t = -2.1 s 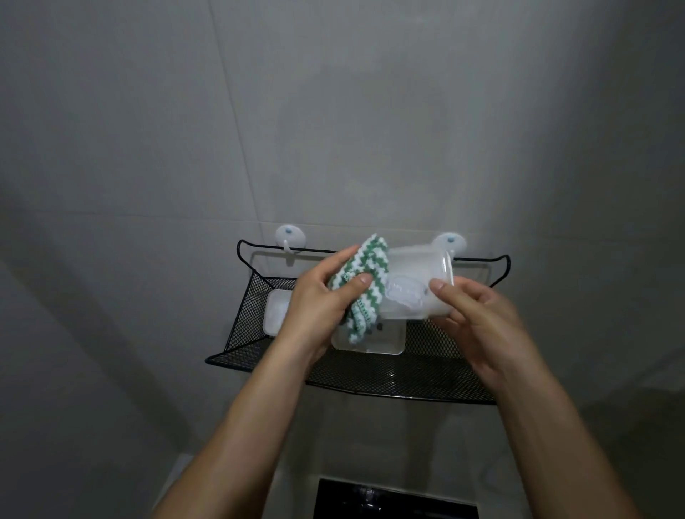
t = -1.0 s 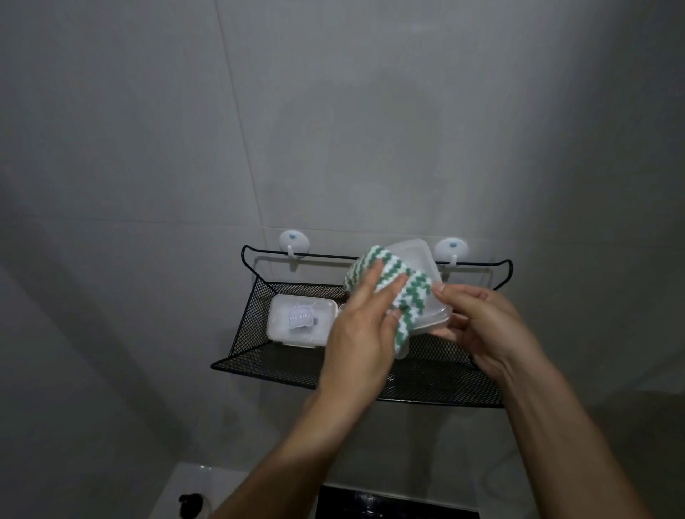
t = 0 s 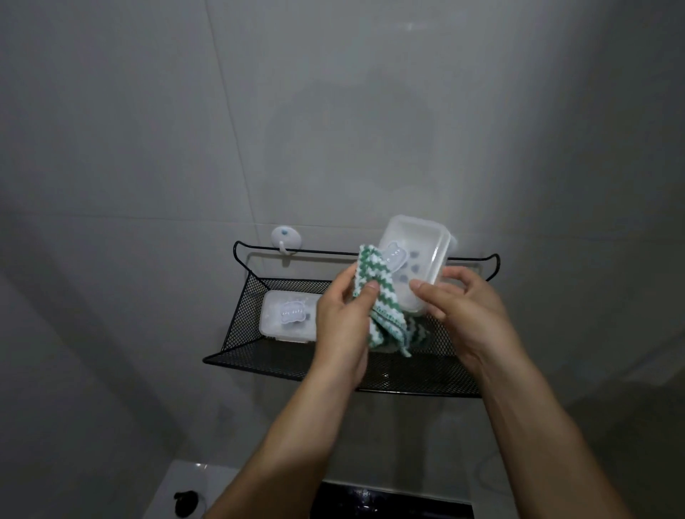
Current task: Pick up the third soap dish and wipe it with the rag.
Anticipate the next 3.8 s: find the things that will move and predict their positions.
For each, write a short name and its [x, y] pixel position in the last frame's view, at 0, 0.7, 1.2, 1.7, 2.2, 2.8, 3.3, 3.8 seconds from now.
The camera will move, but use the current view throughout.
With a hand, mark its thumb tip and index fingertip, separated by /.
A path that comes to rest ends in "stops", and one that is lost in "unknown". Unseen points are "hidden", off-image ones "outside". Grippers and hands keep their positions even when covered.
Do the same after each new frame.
white soap dish with clear hinged lid: [412, 263] [410, 269] [405, 274] [403, 271] [397, 288] [398, 280] [392, 276] [399, 278]
green and white knitted rag: [380, 300] [368, 290] [366, 271] [372, 306] [354, 294] [347, 284] [369, 242] [391, 241]
left hand: [376, 287]/[374, 263] [362, 283]/[359, 250] [358, 256]/[364, 225] [371, 292]/[354, 262] [359, 284]/[340, 262] [342, 261]/[325, 246] [353, 245]/[359, 226] [383, 239]/[387, 221]
right hand: [409, 284]/[430, 272] [432, 279]/[436, 268] [426, 286]/[433, 286] [420, 288]/[425, 287] [395, 310]/[403, 262] [405, 296]/[403, 272] [410, 279]/[386, 255] [412, 276]/[394, 253]

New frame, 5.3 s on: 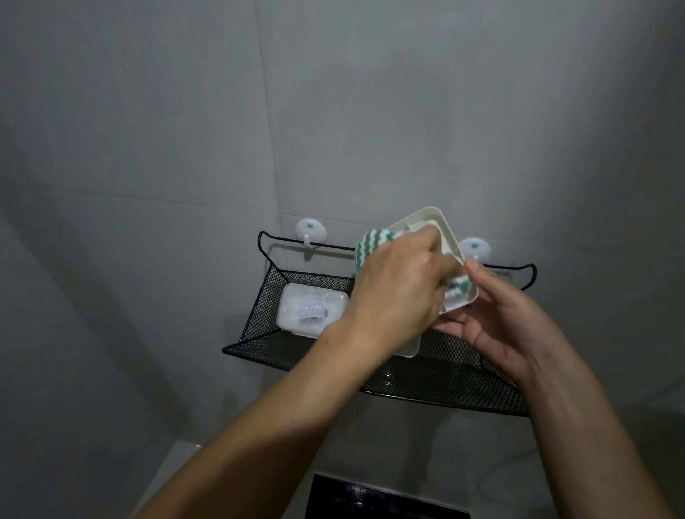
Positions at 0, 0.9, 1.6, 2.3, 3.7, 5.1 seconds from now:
white soap dish with clear hinged lid: [437, 251] [435, 258] [438, 275] [436, 279] [439, 284] [432, 287]
green and white knitted rag: [377, 248] [421, 347] [435, 312] [413, 309] [396, 315] [345, 333]
left hand: [449, 279]/[459, 270] [428, 305]/[448, 296] [429, 298]/[439, 299] [410, 294]/[421, 288] [400, 254]/[392, 247] [390, 287]/[396, 257]
right hand: [459, 261]/[428, 259] [469, 266]/[448, 248] [449, 283]/[455, 265] [457, 270]/[464, 256] [458, 276]/[467, 268] [454, 309]/[460, 269]

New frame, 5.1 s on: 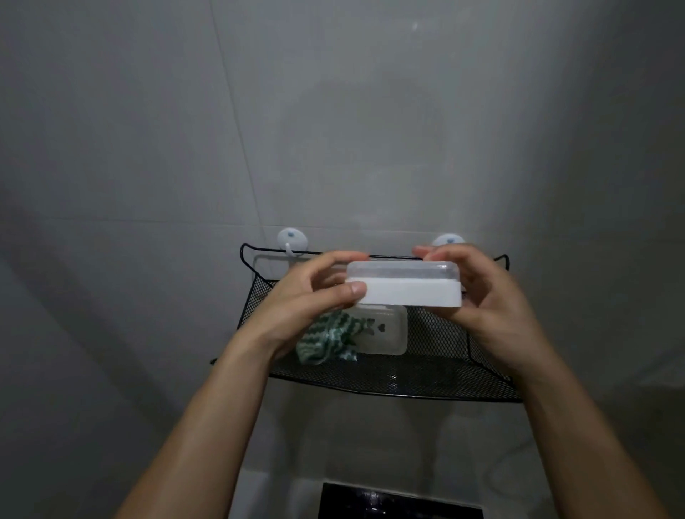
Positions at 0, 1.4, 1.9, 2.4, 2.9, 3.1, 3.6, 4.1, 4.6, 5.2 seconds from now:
white soap dish with clear hinged lid: [405, 285] [405, 281] [418, 290] [428, 286] [401, 277] [401, 275] [401, 280] [415, 270] [412, 261] [414, 279]
green and white knitted rag: [330, 337] [330, 337] [330, 337] [342, 340] [357, 243] [365, 243] [374, 272] [416, 284] [417, 305] [389, 307]
left hand: [363, 288]/[370, 259] [357, 267]/[361, 263] [339, 297]/[333, 284] [338, 341]/[332, 336] [350, 251]/[351, 230] [354, 257]/[364, 253] [364, 277]/[373, 250] [417, 281]/[419, 258] [414, 298]/[434, 273] [373, 302]/[406, 292]
right hand: [426, 304]/[429, 266] [438, 331]/[436, 257] [459, 299]/[434, 282] [466, 301]/[445, 281] [436, 292]/[421, 273] [431, 289]/[422, 270] [426, 291]/[417, 272] [431, 282]/[416, 262] [441, 281]/[422, 258] [444, 290]/[433, 279]

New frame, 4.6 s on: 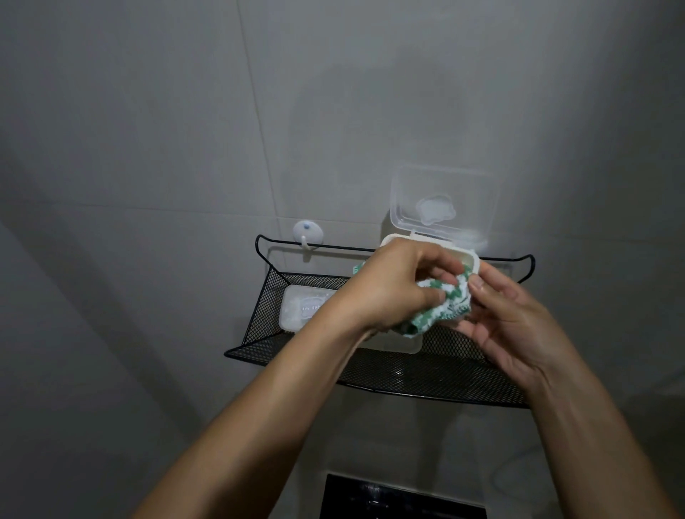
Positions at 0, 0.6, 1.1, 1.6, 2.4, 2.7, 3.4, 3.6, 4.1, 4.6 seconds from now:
white soap dish with clear hinged lid: [433, 257] [434, 276] [427, 284] [429, 281] [450, 274] [439, 278] [446, 285] [455, 291] [448, 306] [439, 319]
green and white knitted rag: [440, 303] [409, 304] [399, 309] [406, 291] [419, 293] [442, 328] [410, 314] [383, 319] [358, 339] [358, 339]
left hand: [435, 296]/[456, 270] [391, 298]/[425, 289] [378, 301]/[407, 296] [405, 261]/[415, 256] [399, 291]/[413, 274] [430, 320]/[439, 301] [389, 311]/[396, 297] [370, 313]/[376, 295] [356, 254]/[360, 257] [368, 250]/[368, 259]
right hand: [463, 279]/[444, 254] [465, 289]/[454, 276] [460, 296]/[449, 281] [458, 293]/[450, 281] [476, 287]/[480, 279] [467, 289]/[464, 283] [480, 294]/[476, 287] [493, 291]/[488, 285] [487, 278]/[485, 279] [465, 258]/[457, 273]

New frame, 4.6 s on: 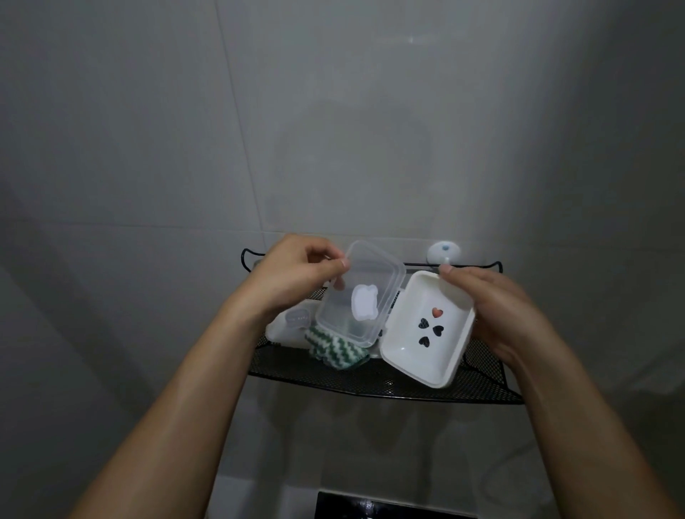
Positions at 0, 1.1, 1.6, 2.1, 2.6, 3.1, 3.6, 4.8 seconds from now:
white soap dish with clear hinged lid: [415, 323] [412, 251] [434, 258] [425, 263] [404, 262] [408, 257] [396, 260] [406, 251]
green and white knitted rag: [338, 348] hidden [356, 345] [338, 297] [391, 303] [407, 315] [394, 312] [422, 330]
left hand: [349, 261]/[348, 268] [371, 328]/[369, 322] [343, 354]/[352, 322] [340, 273]/[329, 275] [391, 295]/[367, 290] [401, 317]/[417, 299] [382, 313]/[393, 302] [433, 340]/[436, 324]
right hand: [437, 265]/[431, 280] [435, 294]/[420, 283] [457, 301]/[441, 294] [448, 303]/[429, 296] [426, 305]/[410, 303] [427, 303]/[410, 299] [423, 303]/[404, 302] [429, 297]/[413, 295]

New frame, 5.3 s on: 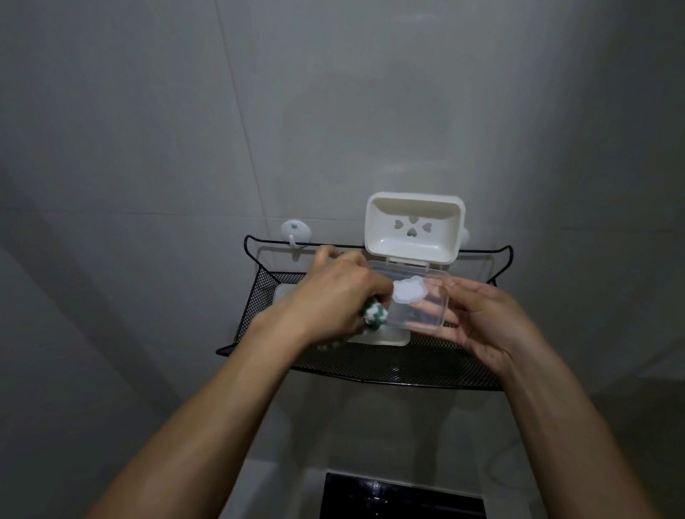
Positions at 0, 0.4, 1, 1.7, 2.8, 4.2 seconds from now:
white soap dish with clear hinged lid: [412, 245] [403, 249] [406, 249] [427, 240] [441, 230] [367, 264]
green and white knitted rag: [374, 314] [341, 281] [377, 284] [380, 300] [345, 320] [338, 335]
left hand: [378, 314]/[390, 304] [353, 273]/[365, 247] [365, 281]/[374, 276] [369, 287]/[372, 287] [340, 317]/[355, 298] [302, 207]/[304, 207]
right hand: [441, 289]/[422, 286] [432, 290]/[414, 289] [437, 289]/[419, 287] [449, 284]/[432, 281] [455, 276]/[438, 274] [395, 278]/[400, 273]

